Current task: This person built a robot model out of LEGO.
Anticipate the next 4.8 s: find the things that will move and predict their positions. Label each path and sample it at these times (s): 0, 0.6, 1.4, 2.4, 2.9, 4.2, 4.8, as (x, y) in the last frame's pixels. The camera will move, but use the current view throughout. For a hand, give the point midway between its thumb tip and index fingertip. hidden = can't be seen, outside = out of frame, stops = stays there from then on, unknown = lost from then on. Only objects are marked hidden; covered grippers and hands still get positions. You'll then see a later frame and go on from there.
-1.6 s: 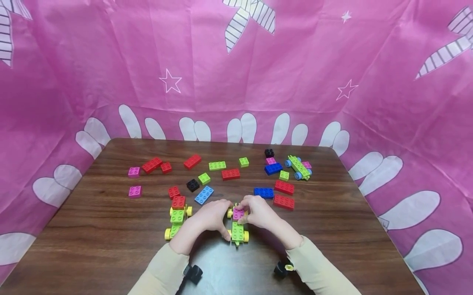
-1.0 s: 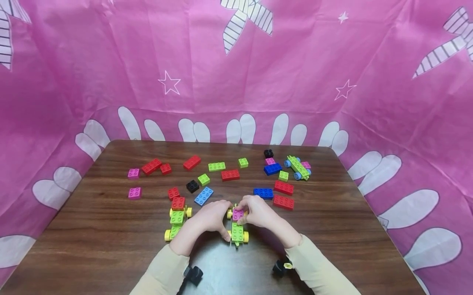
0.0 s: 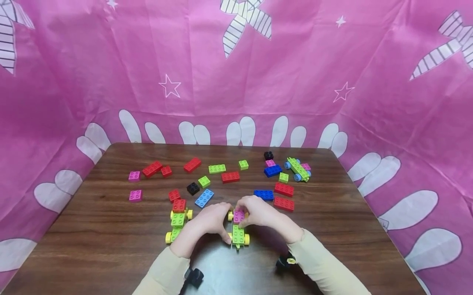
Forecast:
long lime green brick: (217, 169) (217, 169) (217, 169) (215, 168) (215, 163) (230, 181) (239, 190)
left hand: (237, 229) (237, 228) (238, 228) (238, 227) (238, 227) (239, 224) (239, 198)
right hand: (241, 223) (236, 193) (224, 164) (218, 170) (220, 164) (234, 182) (243, 191)

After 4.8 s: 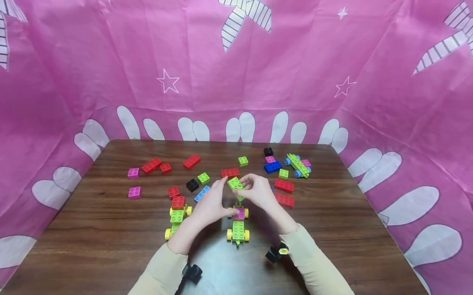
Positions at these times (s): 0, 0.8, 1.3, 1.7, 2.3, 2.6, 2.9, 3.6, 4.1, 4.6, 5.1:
long lime green brick: (236, 187) (233, 187) (231, 187) (232, 190) (235, 194) (236, 195) (236, 194) (239, 203) (240, 211) (238, 214) (239, 215)
left hand: (238, 195) (237, 191) (233, 189) (235, 192) (238, 195) (238, 197) (238, 196) (237, 213) (235, 221) stops
right hand: (241, 188) (237, 188) (242, 182) (241, 189) (241, 195) (240, 197) (238, 196) (241, 204) (240, 215) stops

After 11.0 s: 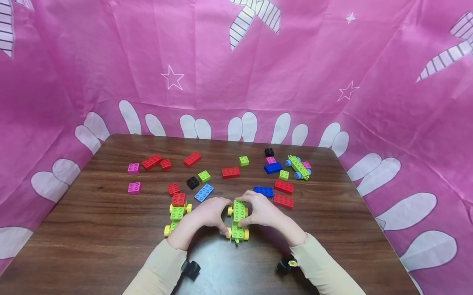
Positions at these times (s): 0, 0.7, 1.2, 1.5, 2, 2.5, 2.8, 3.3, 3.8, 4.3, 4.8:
left hand: (235, 221) (236, 221) (236, 222) (237, 222) (236, 221) (230, 211) (214, 189) (177, 167) (174, 181) (175, 188) (176, 190)

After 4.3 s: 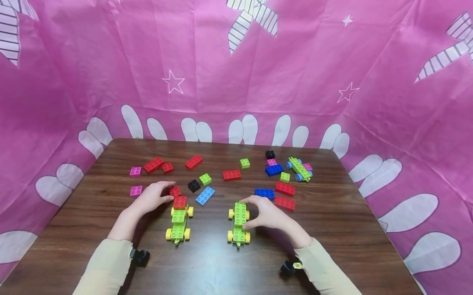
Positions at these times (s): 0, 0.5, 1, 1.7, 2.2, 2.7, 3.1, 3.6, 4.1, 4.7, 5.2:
small red square brick: (175, 192) (175, 191) (172, 180) (198, 175) (224, 183) (238, 192) (243, 197) (243, 204) stops
left hand: (177, 191) (178, 193) (174, 181) (202, 178) (229, 185) (243, 192) (248, 197) (247, 207) (246, 210) (245, 209) (243, 213)
right hand: (244, 216) (244, 216) (244, 216) (245, 213) (249, 198) (248, 196) (250, 200) (250, 207) stops

